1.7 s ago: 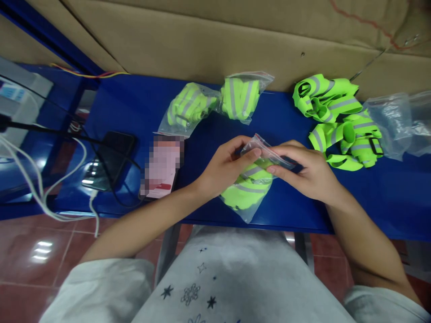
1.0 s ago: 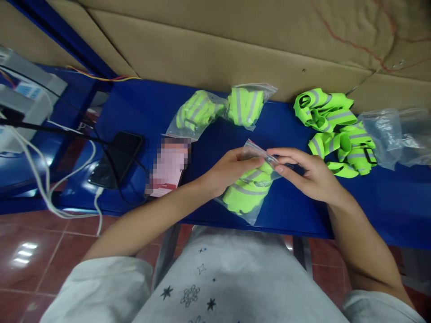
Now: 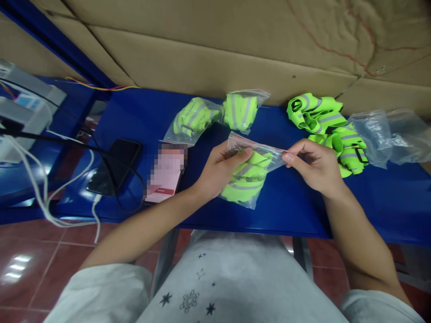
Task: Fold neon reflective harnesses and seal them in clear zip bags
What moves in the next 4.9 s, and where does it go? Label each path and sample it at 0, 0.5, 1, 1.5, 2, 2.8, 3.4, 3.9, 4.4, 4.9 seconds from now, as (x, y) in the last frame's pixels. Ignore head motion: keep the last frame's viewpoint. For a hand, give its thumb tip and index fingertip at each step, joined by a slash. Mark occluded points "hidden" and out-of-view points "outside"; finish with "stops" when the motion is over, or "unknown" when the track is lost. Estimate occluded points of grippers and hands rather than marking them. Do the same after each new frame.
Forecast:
clear zip bag with folded neon harness: (249, 172) (250, 178) (250, 175) (250, 179) (251, 182) (251, 185) (251, 189) (250, 193) (249, 196) (249, 199)
left hand: (258, 150)/(254, 149) (264, 158)/(260, 156) (260, 154)/(255, 154) (263, 159)/(261, 157) (266, 163)/(264, 160) (267, 163)/(263, 163) (268, 167)/(265, 169) (267, 172)/(266, 172) (266, 175)/(260, 178) (269, 180)/(264, 182)
right hand: (282, 158)/(287, 161) (277, 164)/(280, 166) (280, 163)/(283, 164) (276, 165)/(278, 165) (274, 165)/(276, 167) (272, 166)/(276, 169) (270, 170)/(275, 171) (271, 173)/(274, 173) (268, 173)/(270, 173) (266, 175)/(269, 177)

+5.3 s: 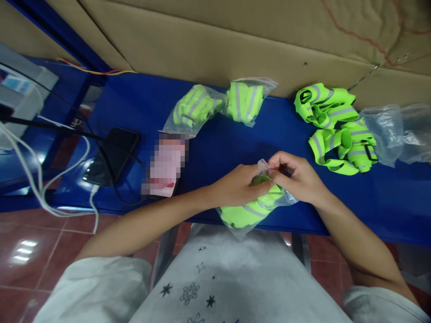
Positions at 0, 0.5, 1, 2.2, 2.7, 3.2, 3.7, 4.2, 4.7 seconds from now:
clear zip bag with folded neon harness: (253, 201) (254, 203) (253, 204) (252, 209) (251, 209) (257, 197) (255, 196) (253, 197) (250, 173)
left hand: (275, 184)/(266, 188) (273, 186)/(265, 189) (273, 187)/(264, 191) (274, 195)/(257, 197) (274, 196)/(257, 198) (273, 163)/(269, 163) (273, 164)/(269, 167) (272, 168)/(267, 170) (263, 139)/(251, 145)
right hand: (268, 173)/(270, 174) (267, 174)/(268, 176) (265, 174)/(267, 175) (265, 179)/(267, 179) (263, 178)/(266, 180) (274, 170)/(272, 164) (268, 174)/(272, 164) (266, 173)/(270, 174) (279, 156)/(282, 160)

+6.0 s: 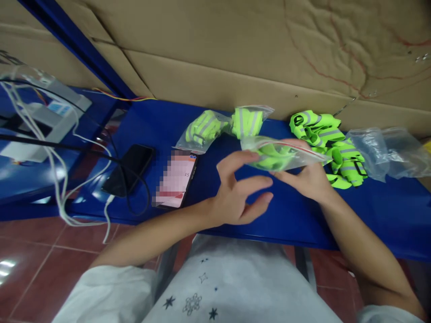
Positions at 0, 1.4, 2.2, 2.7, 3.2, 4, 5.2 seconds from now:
clear zip bag with folded neon harness: (277, 155) (238, 111) stops
neon reflective harness with black buckles: (345, 165) (327, 172) (302, 181) (285, 181) (279, 164) (278, 185) (275, 190)
left hand: (262, 194)/(268, 181) (252, 175)/(249, 167) (261, 196)/(262, 182) (266, 197)/(272, 170) (269, 190)/(266, 170) (257, 171)/(259, 160) (269, 176)/(273, 172)
right hand: (268, 172)/(276, 146) (322, 154)/(328, 145) (302, 162)/(306, 152) (290, 160)/(275, 167) (296, 158)/(287, 149) (315, 161)/(301, 149) (277, 185)/(279, 163)

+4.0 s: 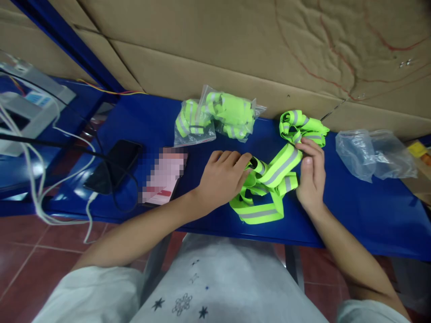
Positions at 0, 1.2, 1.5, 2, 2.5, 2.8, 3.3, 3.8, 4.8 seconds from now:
neon reflective harness with black buckles: (265, 184) (262, 189) (257, 193) (259, 192) (254, 194) (254, 195) (249, 198) (253, 194) (255, 176)
left hand: (248, 170)/(250, 159) (258, 175)/(263, 171) (252, 178)/(262, 173) (248, 176)/(259, 168) (247, 178)/(252, 172) (249, 182)/(251, 177) (250, 186)/(253, 180) (241, 176)/(246, 174) (240, 155)/(237, 145)
right hand: (304, 160)/(291, 149) (267, 184)/(269, 163) (260, 194)/(259, 168) (264, 190)/(269, 163) (258, 196)/(262, 170) (255, 198)/(257, 176) (252, 200)/(252, 172) (258, 188)/(256, 175) (273, 174)/(271, 149)

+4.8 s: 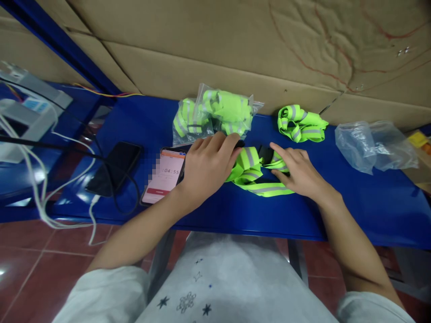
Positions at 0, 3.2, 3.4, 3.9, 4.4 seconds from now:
neon reflective harness with black buckles: (255, 170) (289, 178) (295, 181) (281, 175) (285, 178)
left hand: (239, 150)/(236, 141) (162, 100)/(158, 102) (187, 122)/(186, 117) (204, 132)/(203, 130) (197, 126)/(195, 124)
right hand: (273, 169)/(270, 144) (339, 147)/(337, 133) (242, 163)/(236, 135) (245, 131)/(230, 131) (238, 137)/(228, 121)

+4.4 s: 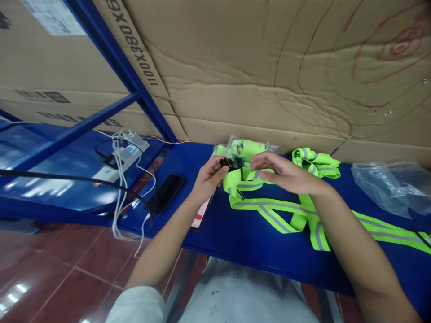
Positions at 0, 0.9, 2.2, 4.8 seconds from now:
neon reflective harness with black buckles: (296, 209) (296, 208) (298, 213) (294, 220)
left hand: (231, 167)/(228, 164) (190, 149)/(186, 148) (213, 153)/(208, 154) (227, 170)/(214, 146)
right hand: (258, 175)/(251, 164) (261, 184)/(260, 178) (279, 152)/(275, 141) (261, 204)/(239, 206)

